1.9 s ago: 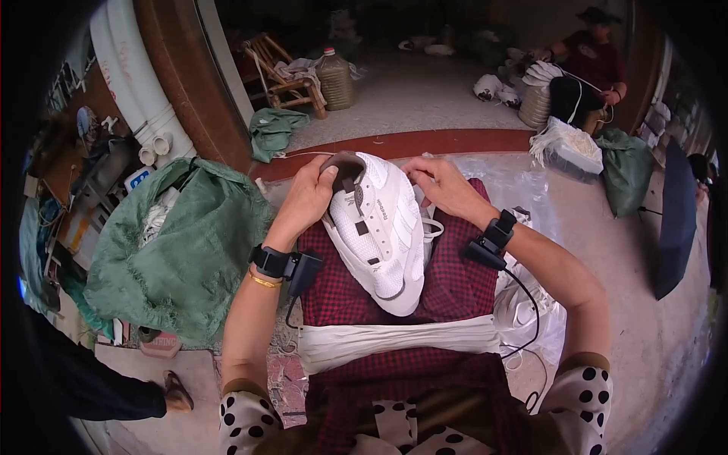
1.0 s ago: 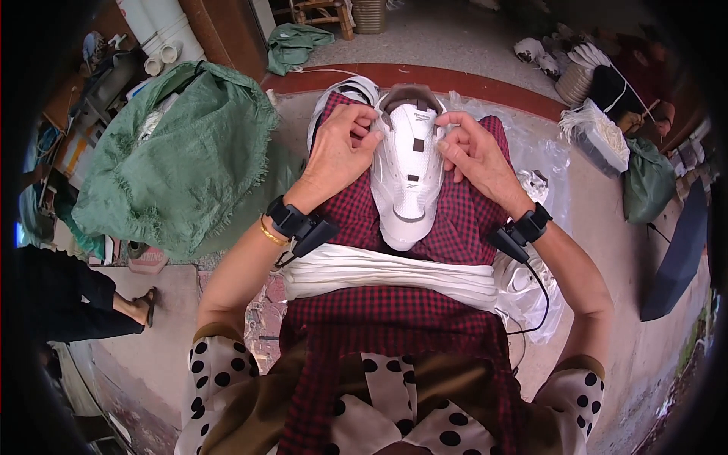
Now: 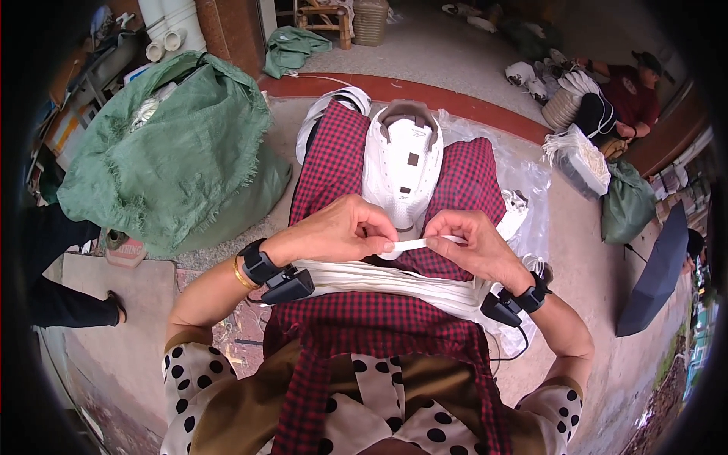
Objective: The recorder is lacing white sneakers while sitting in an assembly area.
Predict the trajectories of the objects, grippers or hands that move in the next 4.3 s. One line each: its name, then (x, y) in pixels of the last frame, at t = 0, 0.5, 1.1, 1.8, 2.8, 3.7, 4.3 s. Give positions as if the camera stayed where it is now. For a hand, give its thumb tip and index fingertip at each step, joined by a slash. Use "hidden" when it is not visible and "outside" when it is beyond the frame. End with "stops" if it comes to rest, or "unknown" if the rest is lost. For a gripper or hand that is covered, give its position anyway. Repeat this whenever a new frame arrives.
flat white shoelace: (409, 245) (426, 227) (405, 178) (472, 236) (412, 191) (420, 197) (415, 198)
left hand: (385, 253)/(391, 251) (404, 229)/(390, 239) (272, 131)/(268, 180) (448, 237)/(427, 244) (388, 184)/(384, 180) (390, 186)/(384, 178) (385, 193)/(383, 180)
right hand: (430, 243)/(430, 244) (447, 217)/(457, 245) (509, 201)/(511, 215) (481, 181)/(453, 179) (425, 192)/(423, 191) (419, 200)/(421, 197) (421, 201)/(423, 195)

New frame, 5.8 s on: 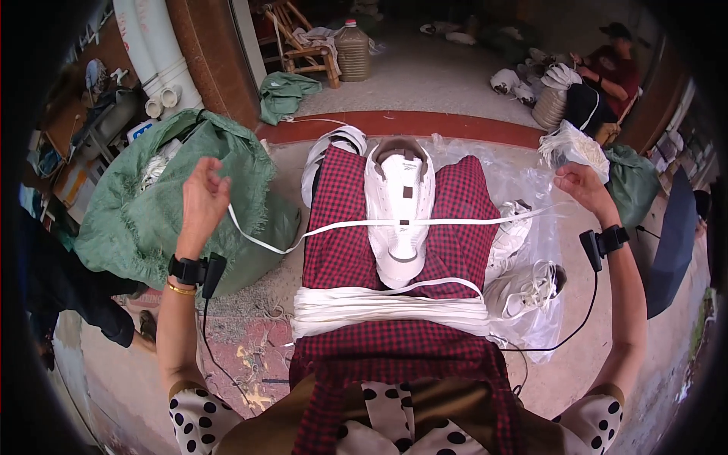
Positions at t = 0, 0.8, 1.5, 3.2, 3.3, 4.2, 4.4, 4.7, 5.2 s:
left hand: (225, 182)/(219, 168) (305, 223)/(307, 218) (129, 239)/(130, 233) (374, 198)/(376, 191) (376, 204)/(378, 196) (380, 223)/(375, 205) (379, 223)/(375, 205) (384, 221)/(386, 202) (362, 223)/(368, 210)
right hand: (555, 184)/(556, 183) (468, 234)/(468, 228) (633, 241)/(633, 239) (441, 201)/(440, 198) (432, 208)/(432, 206) (420, 218)/(424, 215) (423, 221)/(425, 219) (421, 218)/(419, 215) (413, 213)/(409, 207)

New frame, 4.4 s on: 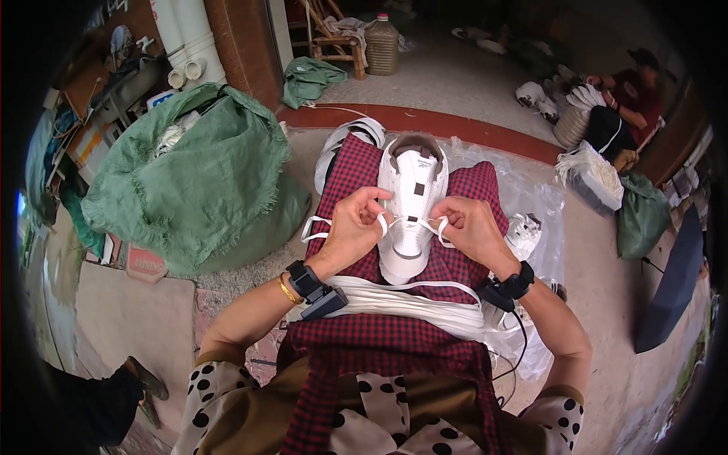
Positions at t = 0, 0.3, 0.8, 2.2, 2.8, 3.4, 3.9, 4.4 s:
left hand: (392, 216)/(391, 198) (397, 214)/(402, 196) (376, 214)/(383, 202) (392, 208)/(386, 201) (435, 155)/(437, 163) (439, 181)/(444, 192) (422, 122)/(428, 136) (408, 172)/(418, 178)
right hand: (436, 220)/(438, 219) (435, 217)/(433, 214) (428, 211)/(424, 205) (422, 207)/(425, 199) (452, 163)/(449, 173) (441, 165)/(442, 170) (445, 187)/(428, 179) (435, 197)/(431, 190)

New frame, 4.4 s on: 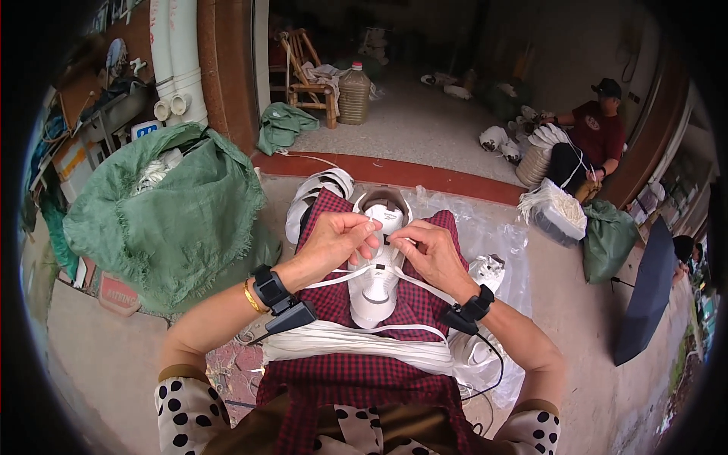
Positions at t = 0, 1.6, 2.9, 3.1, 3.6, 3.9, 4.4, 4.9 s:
flat white shoelace: (379, 267) (368, 189) (372, 188) (379, 266) (375, 264) (392, 269) (401, 208) (394, 225)
left hand: (373, 222)/(382, 227) outside unknown
right hand: (397, 244)/(393, 238) (412, 280)/(415, 270) (370, 200)/(361, 209) (388, 199)/(391, 210) (380, 203)/(389, 215) (373, 202)/(380, 217) (386, 126)/(388, 149) (395, 150)/(391, 183)

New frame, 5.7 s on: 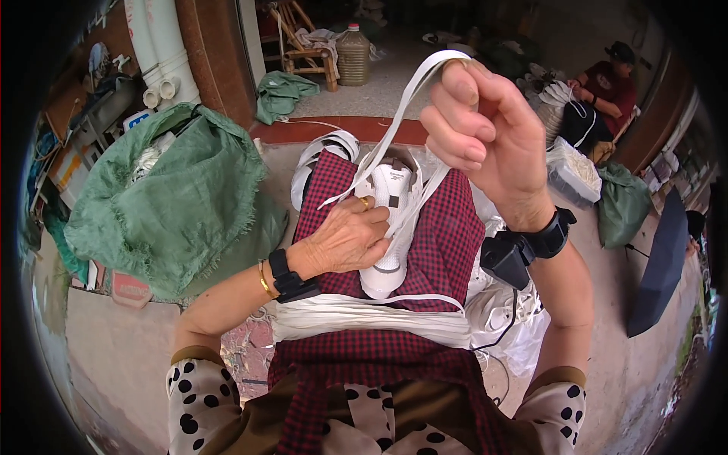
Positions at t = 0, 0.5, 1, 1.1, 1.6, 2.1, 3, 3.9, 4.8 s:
flat white shoelace: (423, 193) (451, 175) (379, 222) (389, 222) (386, 222) (388, 224) (387, 223) (398, 229) (385, 224)
left hand: (388, 235)/(376, 232) (406, 226)/(406, 216) (243, 179)/(248, 182) (249, 179)/(259, 178) (360, 209)/(350, 207) (357, 222)/(353, 222) (336, 221)/(339, 211) (94, 202)/(92, 189) (358, 208)/(365, 201)
right hand: (478, 64)/(473, 100) (544, 19)/(553, 42) (583, 124)/(581, 132) (558, 156)/(553, 162) (412, 213)/(427, 210) (422, 218)/(432, 219) (427, 222)/(433, 214) (637, 228)/(639, 225) (419, 221)/(426, 221)

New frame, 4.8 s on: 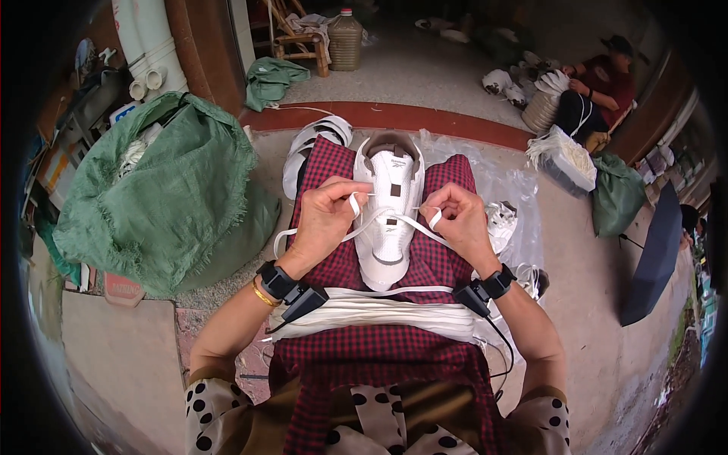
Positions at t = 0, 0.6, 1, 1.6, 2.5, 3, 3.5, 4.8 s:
flat white shoelace: (389, 213) (390, 212) (391, 210) (389, 213) (387, 208) (403, 213) (372, 206) (393, 204)
left hand: (361, 197)/(369, 189) (360, 212)/(365, 205) (362, 210)/(366, 203) (361, 205)/(372, 200) (368, 197)/(360, 197) (399, 167)/(402, 185) (385, 154)/(399, 164) (365, 192)/(352, 191)
right hand: (424, 210)/(430, 210) (415, 214)/(422, 210) (413, 209)/(420, 201) (418, 207)/(413, 196) (395, 142)/(392, 155) (407, 150)/(403, 159) (380, 204)/(373, 215) (425, 220)/(437, 216)

